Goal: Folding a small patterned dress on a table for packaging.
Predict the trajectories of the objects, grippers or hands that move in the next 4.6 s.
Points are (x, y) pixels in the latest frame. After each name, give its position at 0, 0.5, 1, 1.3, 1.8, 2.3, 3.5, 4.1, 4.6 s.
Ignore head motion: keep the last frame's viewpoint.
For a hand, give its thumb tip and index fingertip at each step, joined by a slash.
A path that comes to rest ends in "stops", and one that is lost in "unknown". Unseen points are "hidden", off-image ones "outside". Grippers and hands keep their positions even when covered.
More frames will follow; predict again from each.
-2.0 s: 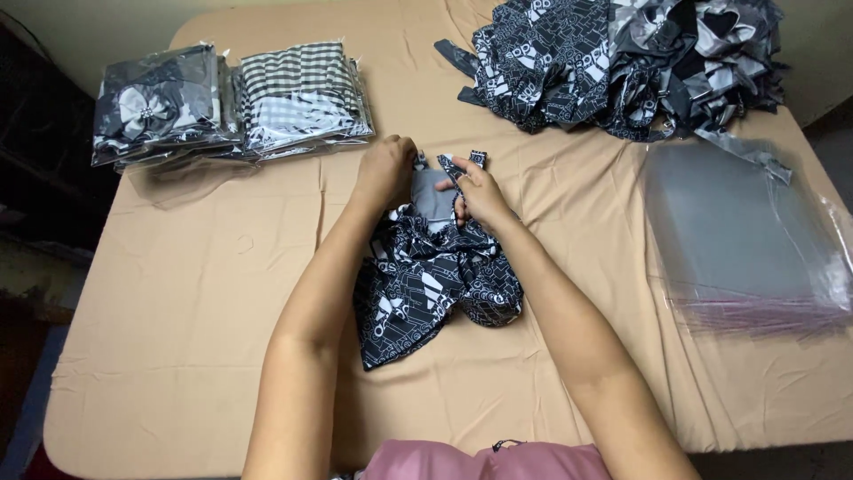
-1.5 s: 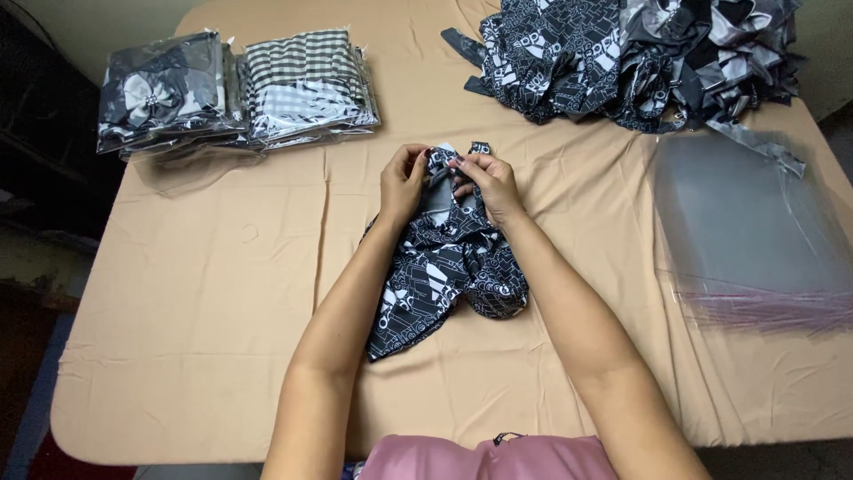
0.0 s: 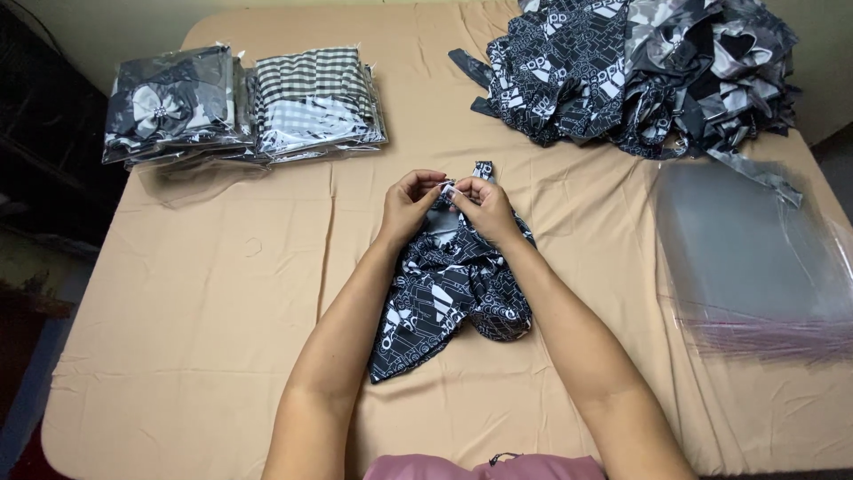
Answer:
left hand: (444, 188)/(444, 174) (448, 191)/(448, 180) (448, 193)/(450, 181) (450, 197)/(452, 181) (454, 205)/(459, 183) (428, 176)/(423, 160) (451, 191)/(450, 174) (441, 183)/(443, 172) (443, 189)/(440, 180)
right hand: (449, 194)/(447, 189) (457, 183)/(455, 173) (460, 180)/(459, 176) (464, 176)/(465, 172) (479, 163)/(477, 161) (453, 190)/(454, 183) (454, 180)/(455, 173) (452, 178)/(452, 171) (461, 175)/(459, 180)

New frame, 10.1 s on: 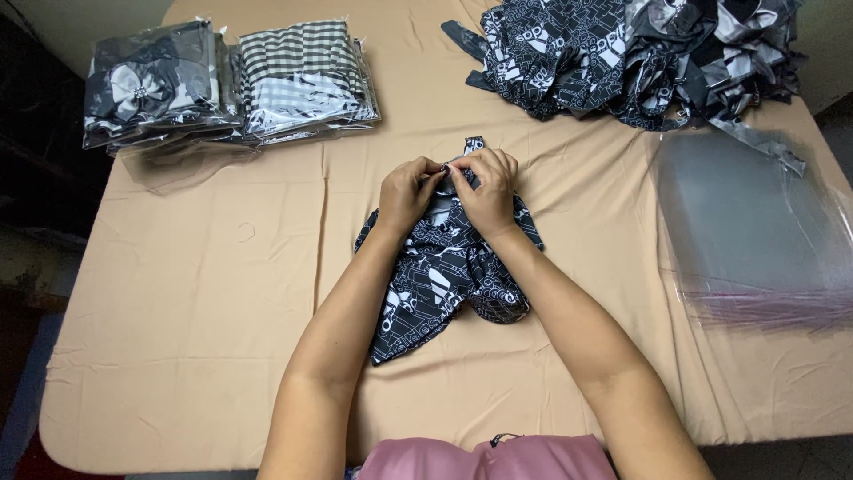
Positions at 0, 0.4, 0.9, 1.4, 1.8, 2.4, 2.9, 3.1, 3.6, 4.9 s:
small black dress with white logo print: (446, 261) (445, 261) (447, 262) (447, 262) (449, 262) (451, 261) (449, 260) (449, 256) (444, 246) (447, 237)
left hand: (443, 175)/(439, 171) (441, 172)/(441, 164) (441, 175)/(443, 167) (443, 179)/(445, 170) (445, 178)/(445, 157) (451, 191)/(455, 183) (452, 189)/(454, 184) (442, 170)/(445, 157) (401, 144)/(401, 114) (416, 191)/(406, 194)
right hand: (451, 168)/(453, 168) (449, 169)/(448, 166) (453, 171)/(447, 161) (453, 171)/(453, 166) (455, 173)/(455, 163) (462, 173)/(461, 168) (468, 164)/(472, 142) (480, 148)/(482, 134) (487, 140)/(482, 129) (488, 177)/(500, 182)

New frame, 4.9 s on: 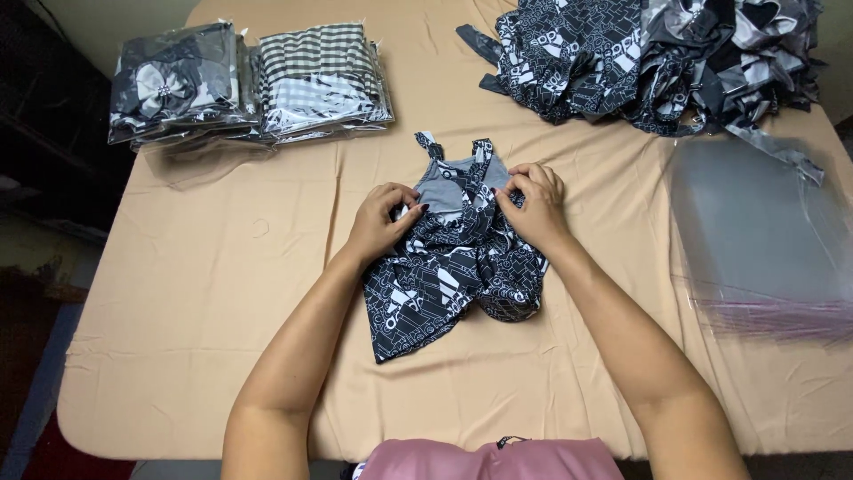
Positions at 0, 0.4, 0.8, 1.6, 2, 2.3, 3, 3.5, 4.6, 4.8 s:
small black dress with white logo print: (453, 253) (454, 253) (453, 248) (485, 220) (547, 173) (474, 189) (485, 210) (481, 216) stops
left hand: (423, 208)/(413, 210) (395, 183)/(399, 201) (416, 226)/(406, 185) (459, 192)/(449, 173) (485, 196)/(491, 177) (410, 245)/(412, 251) (423, 243)/(406, 277) (369, 190)/(343, 162) (236, 141)/(231, 140) (281, 206)/(291, 196)
right hand: (496, 194)/(508, 198) (519, 174)/(530, 194) (513, 174)/(527, 183) (604, 147)/(608, 130) (494, 52)/(503, 9) (422, 256)/(420, 207) (506, 311)/(504, 287) (461, 208)/(469, 181) stops

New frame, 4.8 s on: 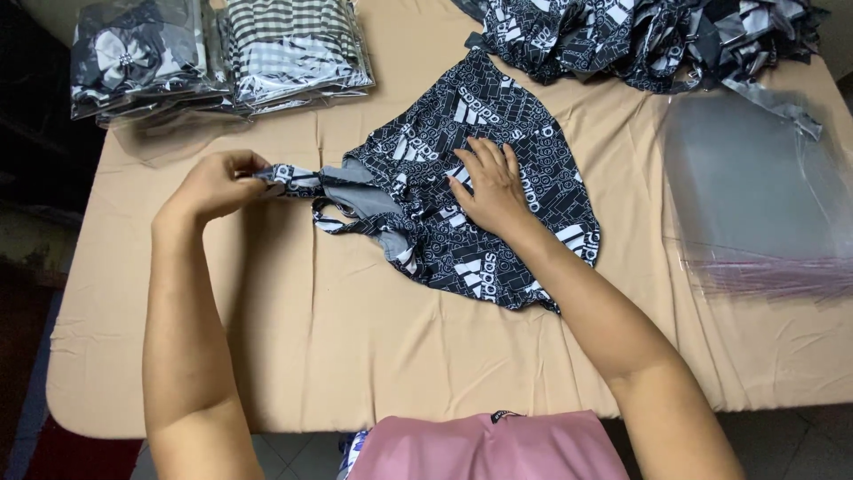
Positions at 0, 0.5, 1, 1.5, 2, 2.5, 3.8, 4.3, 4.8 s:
left hand: (262, 188)/(272, 177) (295, 193)/(303, 179) (281, 211)/(279, 197) (192, 139)/(190, 143) (387, 243)/(389, 228) (278, 226)/(264, 254) (380, 153)/(356, 143) (422, 197)/(383, 205) (412, 201)/(394, 214)
right hand: (450, 182)/(456, 156) (451, 182)/(460, 155) (448, 180)/(457, 154) (449, 179)/(458, 150) (449, 180)/(457, 154) (447, 180)/(455, 150) (516, 137)/(525, 117) (562, 164)/(567, 155) (556, 159)/(557, 156)

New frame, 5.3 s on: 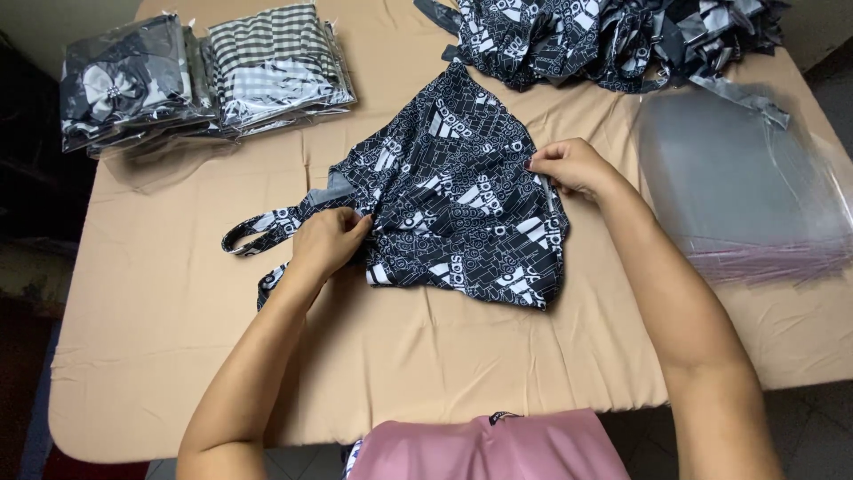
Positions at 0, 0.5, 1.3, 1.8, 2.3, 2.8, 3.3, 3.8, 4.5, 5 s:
small black dress with white logo print: (448, 197) (461, 206) (468, 213) (466, 212) (460, 208) (445, 202) (450, 193) (451, 207) (456, 207) (464, 214)
left hand: (368, 218)/(359, 233) (382, 216)/(373, 229) (399, 178)/(393, 156) (364, 161)/(357, 161) (379, 172)/(383, 154) (405, 258)/(397, 227) (385, 267)/(393, 256) (411, 255)/(415, 237) (430, 217)/(412, 184) (436, 219)/(417, 187)
right hand: (529, 168)/(530, 166) (545, 171)/(550, 152) (493, 73)/(501, 49) (474, 75)/(489, 69) (455, 146)/(457, 116) (503, 226)/(507, 191) (511, 277)/(498, 270) (553, 267)/(536, 251) (479, 159)/(491, 132) (462, 107)/(467, 84)

